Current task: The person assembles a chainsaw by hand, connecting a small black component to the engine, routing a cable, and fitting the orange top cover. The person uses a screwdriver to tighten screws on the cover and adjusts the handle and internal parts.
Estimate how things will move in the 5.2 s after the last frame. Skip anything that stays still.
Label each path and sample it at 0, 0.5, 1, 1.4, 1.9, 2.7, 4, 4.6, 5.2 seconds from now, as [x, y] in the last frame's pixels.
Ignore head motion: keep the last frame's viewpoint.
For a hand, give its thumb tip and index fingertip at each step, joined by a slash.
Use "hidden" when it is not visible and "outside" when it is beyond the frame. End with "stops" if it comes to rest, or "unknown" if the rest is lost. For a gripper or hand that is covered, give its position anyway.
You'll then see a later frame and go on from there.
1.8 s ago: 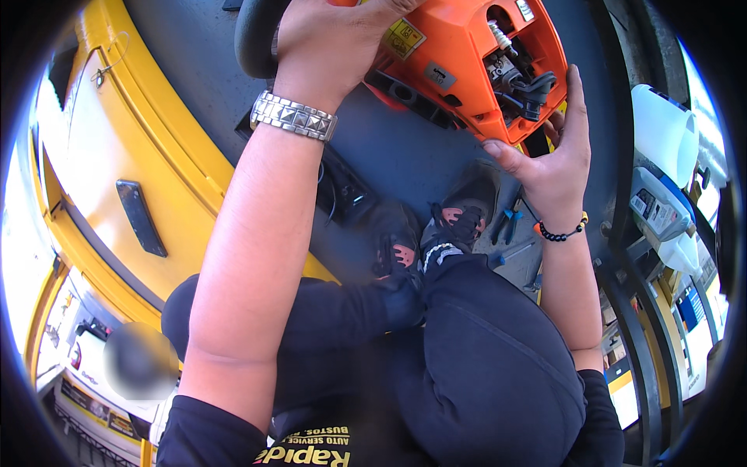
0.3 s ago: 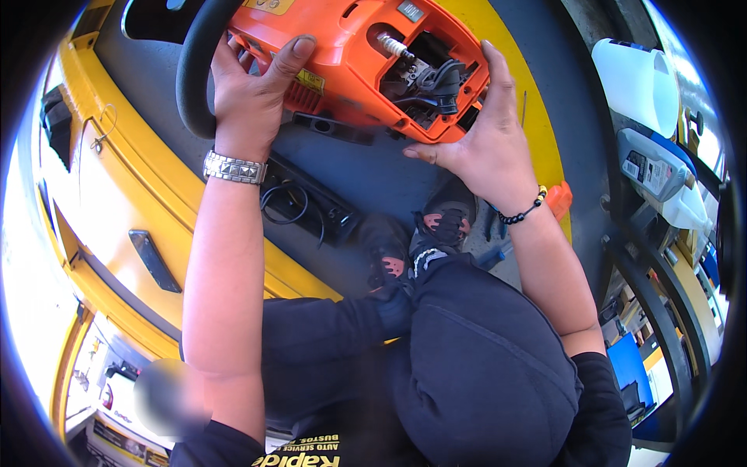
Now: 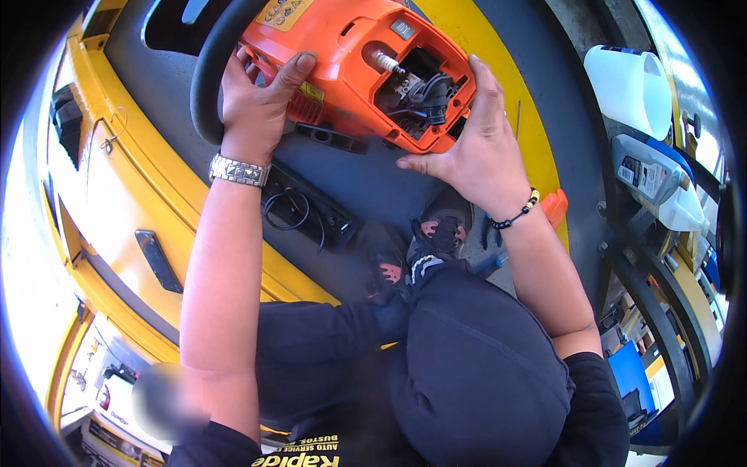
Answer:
orange chainsaw: [333, 58] [331, 63] [340, 53] [331, 45] [325, 56] [375, 91] [379, 93] [389, 100] [385, 117]
orange top cover: [354, 49] [352, 53] [362, 45] [359, 42] [354, 44] [390, 70] [389, 75] [397, 83] [391, 107]
left hand: [311, 60]/[258, 27] [312, 60]/[251, 20] [324, 53]/[281, 32] [326, 60]/[288, 36] [326, 62]/[294, 36] [327, 116]/[292, 52] [351, 111]/[321, 87] [361, 128]/[348, 113] [347, 123]/[356, 75]
right hand: [408, 161]/[476, 57] [398, 153]/[472, 59] [407, 151]/[482, 56] [368, 105]/[393, 7] [373, 101]/[391, 2] [447, 168]/[496, 90] [416, 119]/[469, 30] [440, 128]/[492, 48] [520, 247]/[523, 250]

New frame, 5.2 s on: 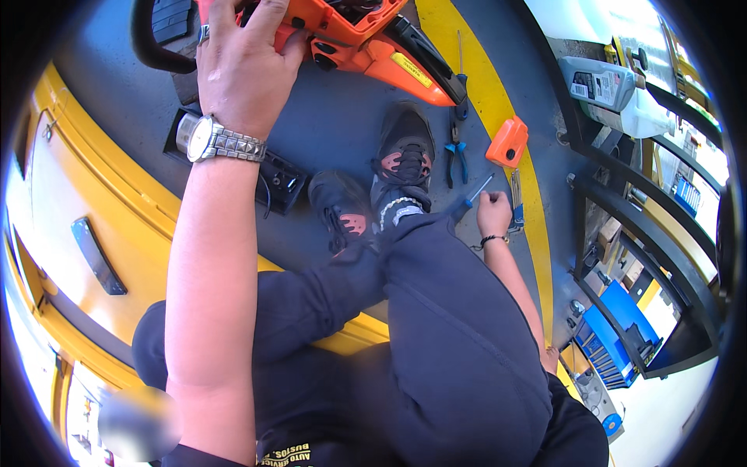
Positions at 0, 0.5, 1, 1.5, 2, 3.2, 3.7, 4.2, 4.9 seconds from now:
orange chainsaw: [321, 23] [310, 20] [313, 14] [310, 15] [305, 13] outside outside outside outside
orange top cover: [327, 12] [328, 11] outside outside outside outside outside [231, 9] outside
long screwdriver with black and blue handle: [461, 76] [462, 76] [238, 171] [221, 135] [253, 122] [496, 76] [468, 57] [468, 38] [468, 38]
left hand: [281, 40]/outside [275, 28]/outside outside outside [275, 3]/outside [276, 41]/outside [249, 48]/[276, 21] [245, 73]/[263, 41] [253, 62]/[269, 43]
right hand: [486, 187]/[489, 191] [460, 98]/[474, 90] [379, 198]/[368, 179] [321, 149]/[314, 140] [273, 148]/[289, 150] [493, 84]/[497, 74] [468, 68]/[474, 54] [459, 48]/[475, 27] [354, 49]/[367, 8]

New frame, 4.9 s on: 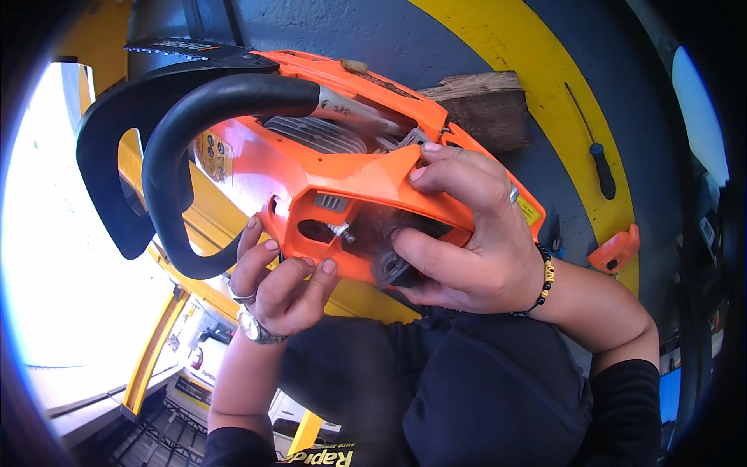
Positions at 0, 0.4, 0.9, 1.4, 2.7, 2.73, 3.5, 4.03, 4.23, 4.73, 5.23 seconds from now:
orange chainsaw: [309, 163] [310, 167] [300, 166] [289, 169] [333, 169] [334, 171] [309, 164] [306, 172] [298, 182] [329, 164] [322, 140]
orange top cover: [298, 193] [299, 205] [297, 194] [304, 172] [335, 149] [335, 150] [312, 155] [311, 155] [306, 169] [335, 144] [333, 125]
black rubber spark plug cap with cable: [394, 266] [388, 299] [370, 302] [379, 230] [406, 201] [403, 201] [406, 194] [379, 202] [375, 197] [391, 171] [371, 194]
left hand: [329, 254]/[332, 272] [324, 262]/[323, 290] [326, 262]/[337, 286] [340, 253]/[349, 247] [370, 235]/[338, 176] [366, 226]/[336, 173] [336, 210]/[327, 169] [359, 242]/[319, 173] [313, 196]/[258, 148] [303, 182]/[264, 129] [369, 212]/[282, 131]
right hand: [411, 267]/[413, 248] [414, 275]/[409, 298] [408, 277]/[401, 301] [397, 278]/[411, 245] [416, 222]/[382, 198] [412, 222]/[379, 197] [393, 213]/[384, 189] [378, 249]/[361, 179] [419, 241]/[426, 126] [449, 182]/[418, 77] [441, 180]/[420, 76]

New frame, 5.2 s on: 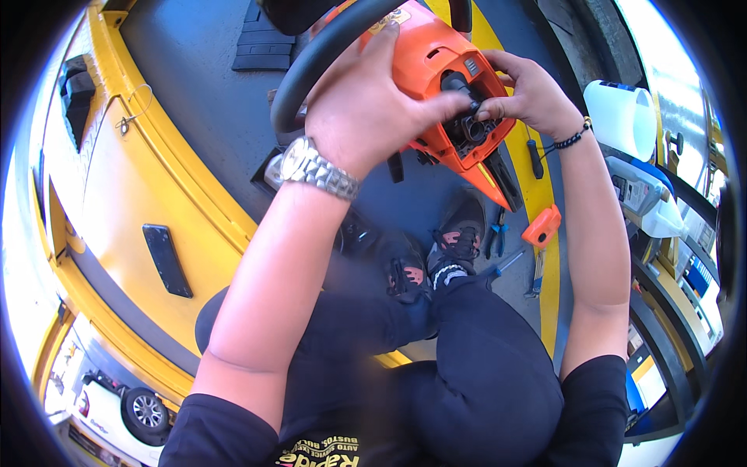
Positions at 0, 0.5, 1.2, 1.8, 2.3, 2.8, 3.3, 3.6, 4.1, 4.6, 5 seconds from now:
orange chainsaw: [403, 64] [400, 60] [397, 69] [398, 64] [401, 70] [412, 84] [423, 85] [420, 90] [416, 79] [400, 73] [396, 64]
orange top cover: [423, 56] [422, 57] [416, 61] [415, 57] [424, 67] [438, 89] [439, 88] [443, 91] [437, 80] [429, 78] [421, 66]
left hand: [449, 105]/[400, 38] [441, 129]/[419, 46] [446, 129]/[437, 57] [440, 125]/[407, 40] [398, 91]/[339, 46] [393, 86]/[331, 41] [396, 81]/[336, 52] [394, 73]/[335, 55] [404, 80]/[322, 48] [400, 78]/[327, 46] [397, 56]/[336, 30]
right hand: [471, 114]/[466, 58] [438, 91]/[439, 13] [464, 118]/outside [462, 120]/[448, 5] [512, 128]/[486, 103] [452, 194]/[522, 114] [457, 197]/[516, 107] [456, 198]/[529, 114] [457, 192]/[525, 111] [452, 186]/[517, 96] [446, 185]/[516, 92]

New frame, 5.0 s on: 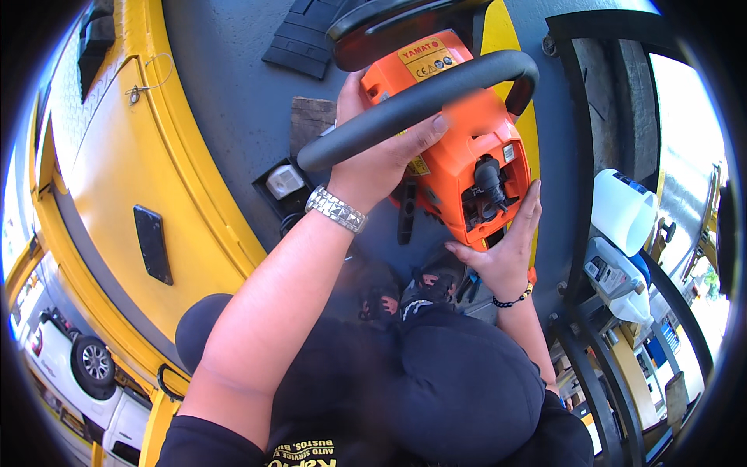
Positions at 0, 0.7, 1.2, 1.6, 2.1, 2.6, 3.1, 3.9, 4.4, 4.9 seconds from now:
orange chainsaw: [444, 123] [440, 132] [436, 130] [438, 127] [431, 146] [433, 118] [439, 121] [436, 129] [449, 128] [445, 133]
orange top cover: [467, 134] [456, 129] [456, 129] [457, 126] [446, 146] [455, 109] [459, 120] [460, 128] [466, 125] [468, 130]
black rubber spark plug cap with cable: [488, 179] [488, 179] [488, 179] [488, 179] [471, 210] [454, 240] [505, 205] [505, 205] [502, 205] [476, 236]
left hand: [452, 128]/[398, 66] [430, 114]/[396, 69] [427, 107]/[388, 66] [424, 104]/[391, 69] [421, 87]/[403, 57] [430, 100]/[386, 49] [425, 94]/[382, 49] [396, 80]/[397, 58] [400, 89]/[399, 65] [408, 84]/[406, 66]
right hand: [447, 245]/[541, 182] [444, 239]/[532, 178] [438, 236]/[533, 184] [455, 236]/[523, 189] [482, 174]/[504, 169] [446, 246]/[465, 241] [444, 228]/[532, 177] [445, 231]/[532, 189] [465, 209]/[514, 179] [444, 237]/[487, 214]

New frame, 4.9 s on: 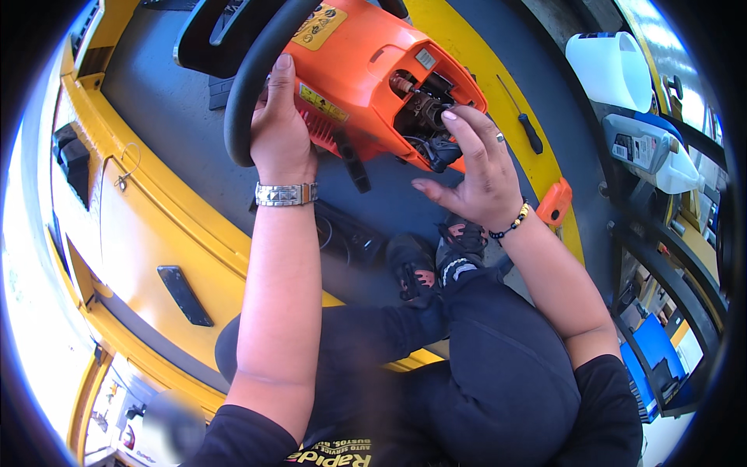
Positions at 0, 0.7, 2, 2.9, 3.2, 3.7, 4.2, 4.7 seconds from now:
orange top cover: [371, 61] [386, 85] [613, 157] [598, 145] [600, 143] [615, 146] [616, 143] [614, 132]
black rubber spark plug cap with cable: [441, 152] [452, 139] hidden hidden hidden hidden hidden hidden
left hand: [285, 58]/[287, 47] [278, 58]/[292, 53] [533, 215]/[549, 187] [514, 168]/[503, 148] [502, 170]/[462, 192] [524, 245]/[481, 247] [549, 285]/[578, 225] [556, 263]/[538, 181]
right hand: [421, 173]/[444, 125] [450, 180]/[469, 124] [562, 229]/[564, 194] [569, 236]/[557, 191] [587, 229]/[565, 188] [581, 226]/[572, 175] [562, 218]/[561, 185] [572, 197]/[572, 170]

